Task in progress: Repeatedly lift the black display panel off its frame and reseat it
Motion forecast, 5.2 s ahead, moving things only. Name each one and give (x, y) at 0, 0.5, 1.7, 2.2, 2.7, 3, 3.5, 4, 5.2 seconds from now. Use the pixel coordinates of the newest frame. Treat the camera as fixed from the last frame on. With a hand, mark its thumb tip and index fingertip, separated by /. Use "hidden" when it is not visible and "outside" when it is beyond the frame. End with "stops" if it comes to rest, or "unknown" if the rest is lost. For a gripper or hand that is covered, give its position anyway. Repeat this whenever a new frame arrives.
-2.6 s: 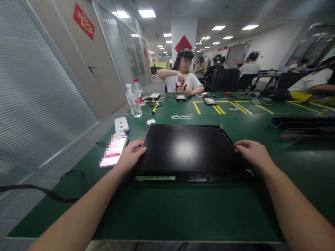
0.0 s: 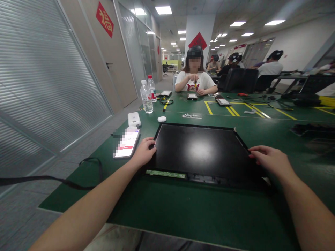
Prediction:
left hand: (156, 148)/(158, 146) (152, 149)/(158, 145) (158, 150)/(158, 145) (157, 150)/(158, 146) (157, 150)/(160, 144) (156, 148)/(156, 142) (153, 147)/(156, 145) (155, 140)/(155, 135) (160, 141)/(158, 135)

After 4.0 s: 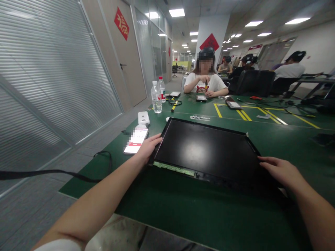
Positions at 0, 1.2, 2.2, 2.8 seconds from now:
left hand: (163, 140)/(163, 135) (168, 141)/(166, 135) (164, 134)/(166, 130) (168, 138)/(169, 124)

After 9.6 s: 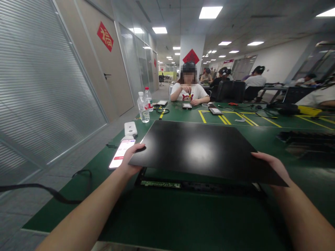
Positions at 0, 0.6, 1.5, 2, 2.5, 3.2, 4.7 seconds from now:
black display panel: (200, 147) (185, 146) (191, 151) stops
left hand: (145, 146)/(149, 140) (144, 143)/(146, 134) (154, 149)/(156, 139) (154, 149)/(156, 140) (155, 149)/(155, 141) (153, 150)/(152, 143) (152, 151)/(152, 142)
right hand: (249, 156)/(246, 154) (244, 154)/(240, 149) (242, 156)/(243, 154) unknown

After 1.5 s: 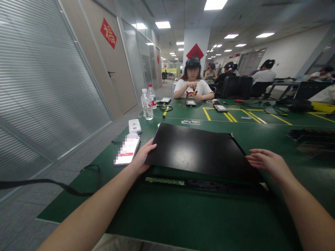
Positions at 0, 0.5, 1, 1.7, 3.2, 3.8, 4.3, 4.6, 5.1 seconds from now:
left hand: (159, 146)/(160, 136) (159, 146)/(160, 137) (159, 146)/(159, 139) (157, 147)/(157, 140) (157, 148)/(157, 139) (157, 148)/(158, 138) (157, 149)/(157, 138) (159, 148)/(160, 138) (162, 154)/(159, 146)

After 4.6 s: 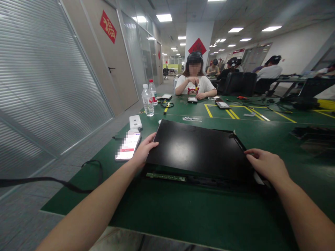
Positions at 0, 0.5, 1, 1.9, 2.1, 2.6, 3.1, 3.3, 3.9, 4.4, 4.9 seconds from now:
black display panel: (197, 146) (199, 150) (200, 152) (200, 152) (200, 152) (200, 152) (199, 152) (199, 152) (201, 149) stops
left hand: (160, 143)/(161, 134) (163, 150)/(160, 142) (163, 152)/(160, 146) (161, 152)/(160, 144) (161, 152)/(160, 144) (161, 153)/(160, 142) (156, 150)/(156, 144) (155, 149)/(157, 146) (156, 144)/(161, 142) (159, 143)/(158, 137) (162, 144)/(159, 137)
right hand: (248, 155)/(244, 155) (248, 155)/(245, 155) (250, 155)/(245, 155) (249, 155)/(245, 155) (248, 156)/(244, 155) (249, 155)/(245, 155) (257, 152)/(252, 152) (256, 155)/(254, 154) (252, 158)/(251, 158) stops

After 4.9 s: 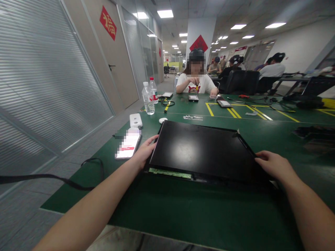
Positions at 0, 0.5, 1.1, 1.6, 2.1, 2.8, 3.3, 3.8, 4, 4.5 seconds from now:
black display panel: (203, 148) (201, 147) (201, 147) (201, 147) (200, 147) (202, 144) (219, 144) (252, 137) (265, 134) (286, 138)
left hand: (162, 143)/(159, 136) (160, 142)/(164, 135) (164, 144)/(164, 135) (163, 144)/(164, 135) (165, 144)/(165, 136) (164, 140)/(162, 128) (161, 139)/(163, 132) (165, 146)/(166, 140) (168, 154)/(170, 146) (170, 158)/(171, 152)
right hand: (255, 157)/(254, 158) (255, 157)/(253, 158) (254, 157)/(253, 157) (253, 157)/(252, 158) (253, 157)/(252, 157) (250, 149)/(250, 151) (276, 147)/(277, 148) unknown

